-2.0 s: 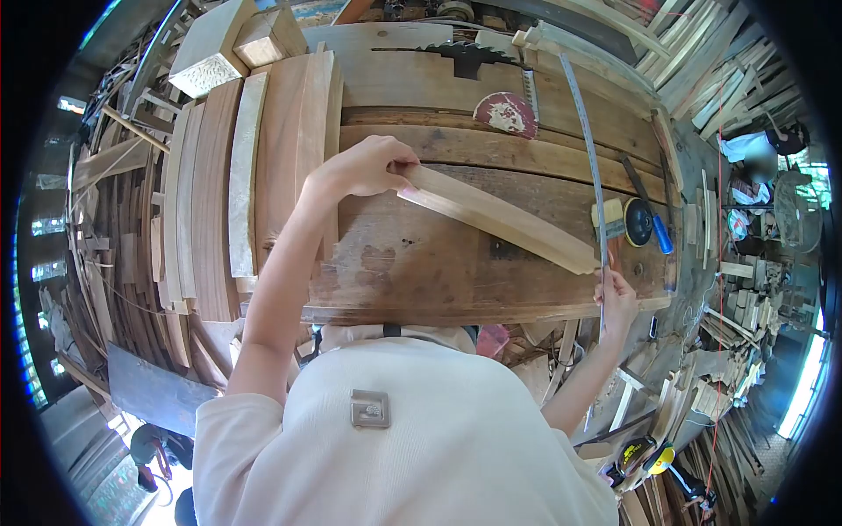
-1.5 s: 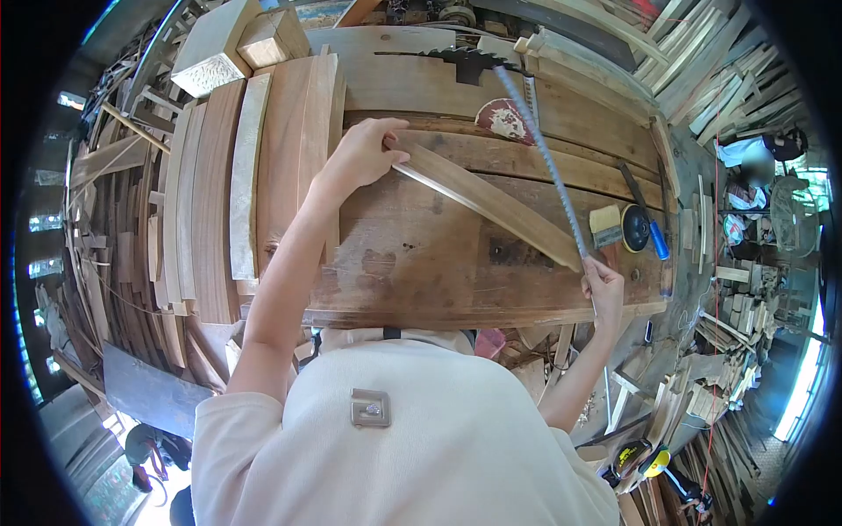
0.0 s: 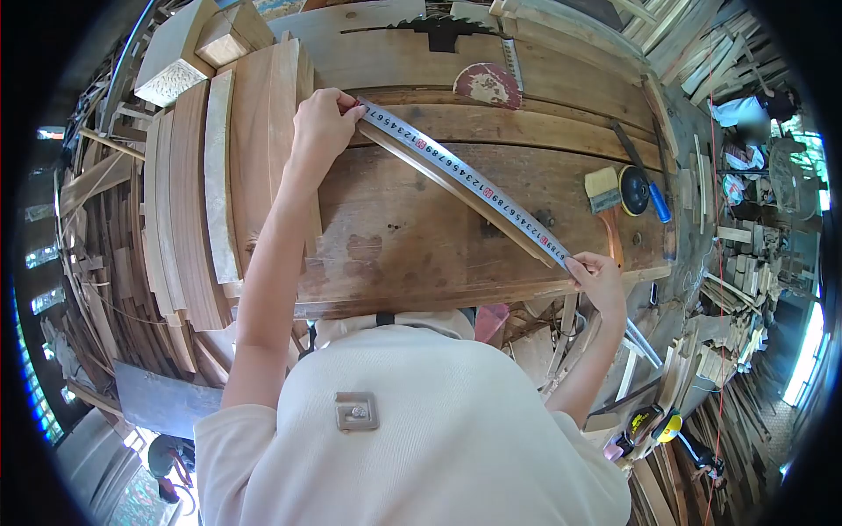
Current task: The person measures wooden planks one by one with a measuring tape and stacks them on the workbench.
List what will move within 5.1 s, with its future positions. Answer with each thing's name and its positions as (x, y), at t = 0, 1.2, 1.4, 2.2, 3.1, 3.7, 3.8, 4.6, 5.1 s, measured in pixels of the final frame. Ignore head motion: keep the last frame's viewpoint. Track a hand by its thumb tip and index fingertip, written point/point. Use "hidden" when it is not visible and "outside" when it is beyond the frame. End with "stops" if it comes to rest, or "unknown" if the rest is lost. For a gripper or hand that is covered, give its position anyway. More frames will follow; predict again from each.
long narrow wooden plank: (455, 188) (455, 188) (455, 188) (470, 185) (480, 167) (443, 145) stops
measuring tape with yellow and black case: (497, 200) (494, 198) (493, 198) (589, 192) (592, 193) (521, 192) (520, 190) (571, 230) (568, 246)

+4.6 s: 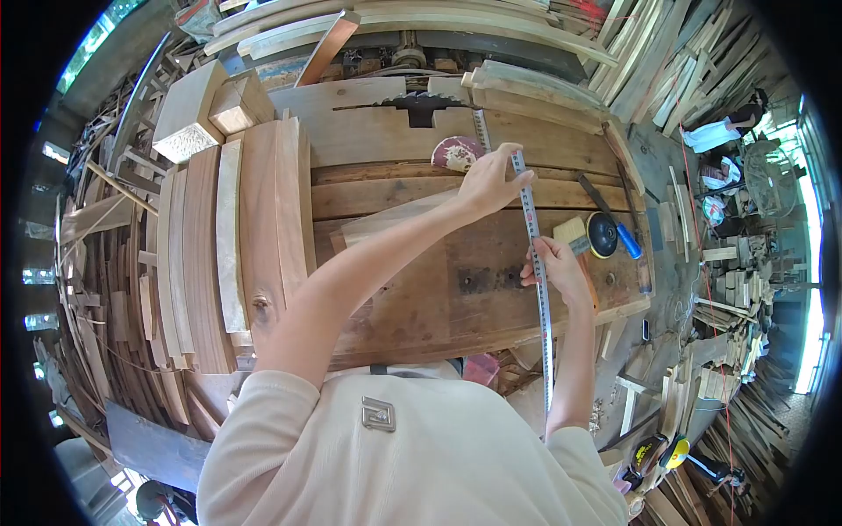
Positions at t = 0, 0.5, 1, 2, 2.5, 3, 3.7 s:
long narrow wooden plank: (424, 212) (424, 212) (424, 212) (424, 212) (424, 212) (435, 208) (232, 219)
left hand: (531, 178)/(512, 143) (524, 181)/(519, 167) (521, 183)/(515, 171) (520, 181)/(518, 176) (518, 184)/(515, 171) (465, 215)/(465, 183) (222, 187)/(228, 172)
right hand: (537, 236)/(529, 254) (531, 207)/(521, 212) (524, 204)/(516, 206) (530, 203)/(523, 201) (531, 206)/(523, 204) (558, 233)/(545, 226) (558, 232)/(545, 226)

